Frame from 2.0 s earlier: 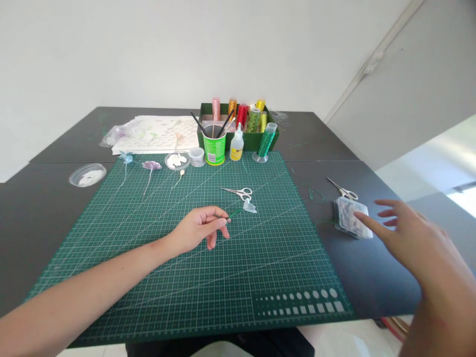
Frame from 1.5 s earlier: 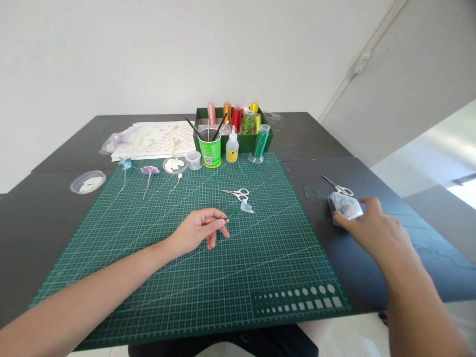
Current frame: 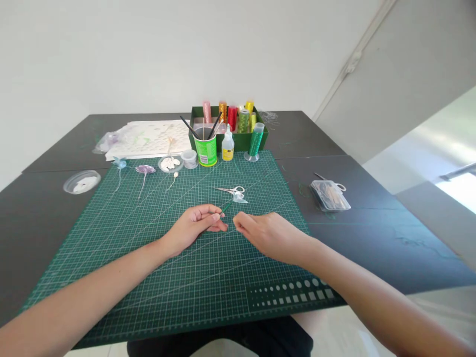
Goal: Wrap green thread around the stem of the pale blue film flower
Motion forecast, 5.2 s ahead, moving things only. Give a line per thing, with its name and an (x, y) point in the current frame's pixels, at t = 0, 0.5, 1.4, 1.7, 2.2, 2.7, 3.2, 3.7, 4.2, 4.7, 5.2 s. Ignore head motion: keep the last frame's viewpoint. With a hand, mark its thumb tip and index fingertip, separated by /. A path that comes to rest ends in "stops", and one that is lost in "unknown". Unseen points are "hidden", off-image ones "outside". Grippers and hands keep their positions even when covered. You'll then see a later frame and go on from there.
pale blue film flower on a stem: (227, 209) (221, 201) (227, 210) (227, 209) (226, 208) (226, 209) (226, 209) (227, 211) (227, 211) (226, 210) (233, 225)
length of green thread: (231, 219) (227, 213) (384, 211) (411, 241) (328, 238) (279, 241) (290, 213) (319, 224) (266, 233) (240, 226) (230, 228)
left hand: (223, 215)/(222, 218) (217, 208)/(217, 210) (226, 217)/(222, 219) (226, 215)/(222, 217) (224, 215)/(220, 218) (224, 216)/(221, 218) (223, 217)/(221, 218) (224, 218)/(221, 219) (224, 218)/(222, 220) (224, 215)/(222, 219) (232, 229)/(227, 232)
right hand: (240, 229)/(242, 234) (232, 219)/(234, 225) (354, 227)/(347, 219) (407, 236)/(415, 236) (330, 239)/(330, 242) (281, 241)/(280, 246) (291, 215)/(291, 219) (320, 229)/(314, 225) (270, 235)/(271, 241) (243, 225)/(246, 229) (238, 227)/(236, 229)

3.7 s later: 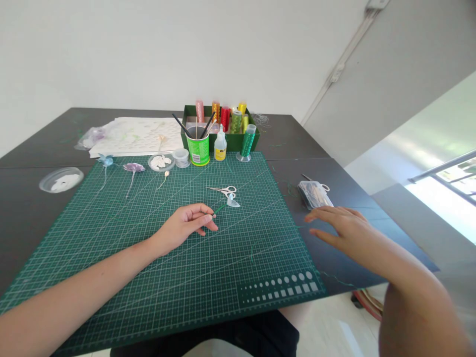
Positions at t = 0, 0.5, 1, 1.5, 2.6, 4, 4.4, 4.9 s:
pale blue film flower on a stem: (219, 210) (219, 211) (218, 209) (225, 223) (224, 218) (228, 236) (209, 207) (213, 213)
length of green thread: (306, 222) (257, 231) (232, 224) (222, 226) (228, 214) (237, 210) (224, 225) (217, 238)
left hand: (216, 217)/(213, 218) (216, 217)/(214, 219) (216, 214)/(214, 218) (224, 228)/(218, 231) (219, 219)/(215, 228) (221, 242)/(215, 243) (206, 213)/(201, 216) (210, 218)/(204, 223)
right hand: (306, 227)/(301, 223) (260, 233)/(261, 239) (235, 224)/(237, 227) (229, 225)/(228, 228) (236, 216)/(234, 216) (240, 208)/(240, 213) (233, 224)/(227, 228) (226, 238)/(219, 243)

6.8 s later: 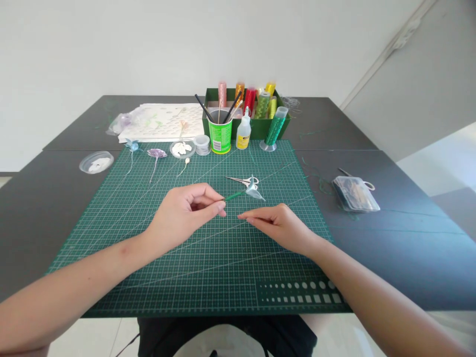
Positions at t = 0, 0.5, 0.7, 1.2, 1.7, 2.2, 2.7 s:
pale blue film flower on a stem: (233, 195) (228, 189) (225, 187) (241, 228) (251, 256) (254, 260) (253, 253)
length of green thread: (237, 216) (236, 235) (235, 239) (245, 234) (245, 214) (238, 218) (243, 210)
left hand: (225, 205)/(223, 210) (223, 197)/(220, 202) (221, 195)/(218, 199) (229, 230)/(229, 238) (234, 256)/(233, 265) (238, 258)/(233, 263) (235, 253)/(234, 259)
right hand: (247, 220)/(235, 220) (248, 239)/(235, 240) (247, 244)/(235, 245) (258, 241)/(243, 239) (254, 218)/(244, 213) (247, 221)/(235, 217) (252, 214)/(240, 210)

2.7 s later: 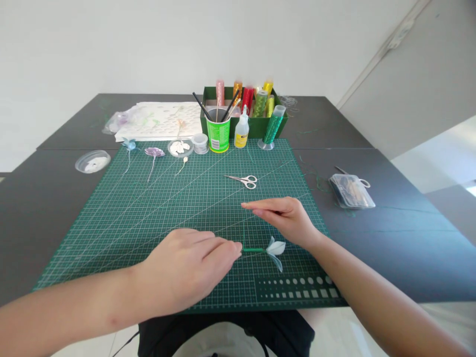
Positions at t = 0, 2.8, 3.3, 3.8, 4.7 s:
pale blue film flower on a stem: (252, 250) (235, 203) (235, 203) (233, 196) (231, 196)
length of green thread: (242, 208) hidden hidden hidden (231, 220)
left hand: (234, 250)/(233, 256) (233, 209)/(231, 210) (232, 211)/(231, 211) (230, 205)/(230, 205) (226, 203)/(228, 203)

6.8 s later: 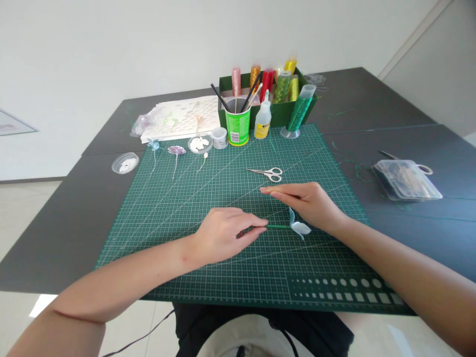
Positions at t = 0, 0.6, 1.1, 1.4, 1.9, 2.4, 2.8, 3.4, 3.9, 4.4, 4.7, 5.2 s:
pale blue film flower on a stem: (277, 226) (273, 217) (263, 202) (253, 187) (250, 187) (257, 193) (264, 197) (264, 199) (273, 193) (266, 197) (254, 187) (267, 224)
length of green thread: (261, 192) (258, 197) (257, 198) (257, 197) (276, 181) hidden hidden hidden hidden hidden (260, 211) (266, 220)
left hand: (263, 228)/(265, 225) (261, 220)/(262, 219) (255, 207)/(252, 208) (250, 194)/(249, 191) (249, 194)/(249, 192) (256, 201)/(252, 201) (264, 205)/(259, 204) (254, 192)/(268, 210) (260, 196)/(265, 229) (264, 204)/(267, 218) (250, 193)/(252, 207) (259, 227)/(261, 242)
right hand: (271, 194)/(259, 191) (268, 199)/(257, 198) (267, 200)/(258, 202) (267, 200)/(257, 201) (281, 178)/(277, 186) (292, 184)/(292, 181) (264, 204)/(266, 211) (262, 203)/(266, 211) (272, 195)/(273, 204) (263, 198)/(268, 211) (262, 212)/(260, 219) (275, 222)/(266, 224)

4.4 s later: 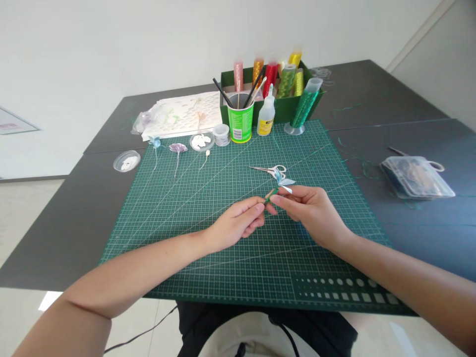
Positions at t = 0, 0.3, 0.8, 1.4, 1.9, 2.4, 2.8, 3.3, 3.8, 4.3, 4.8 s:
pale blue film flower on a stem: (271, 195) (258, 185) (271, 223) (278, 237) (279, 222) (265, 191) (262, 188) (265, 189) (256, 185) (256, 181) (267, 195)
length of green thread: hidden (264, 210) (271, 220) (263, 201) (266, 203) hidden hidden hidden (259, 189) (258, 198) (266, 211)
left hand: (269, 203)/(272, 217) (254, 191)/(255, 205) (263, 226)/(265, 241) (266, 236)/(266, 252) (265, 225)/(270, 234) (253, 200)/(258, 195) (252, 197)/(256, 198) (253, 199)/(258, 199) (249, 192)/(253, 191) (249, 190)/(252, 190) (255, 202)/(259, 205)
right hand: (267, 197)/(273, 210) (266, 211)/(264, 218) (281, 221)/(271, 224) (270, 199)/(261, 201) (272, 203)/(264, 205) unknown

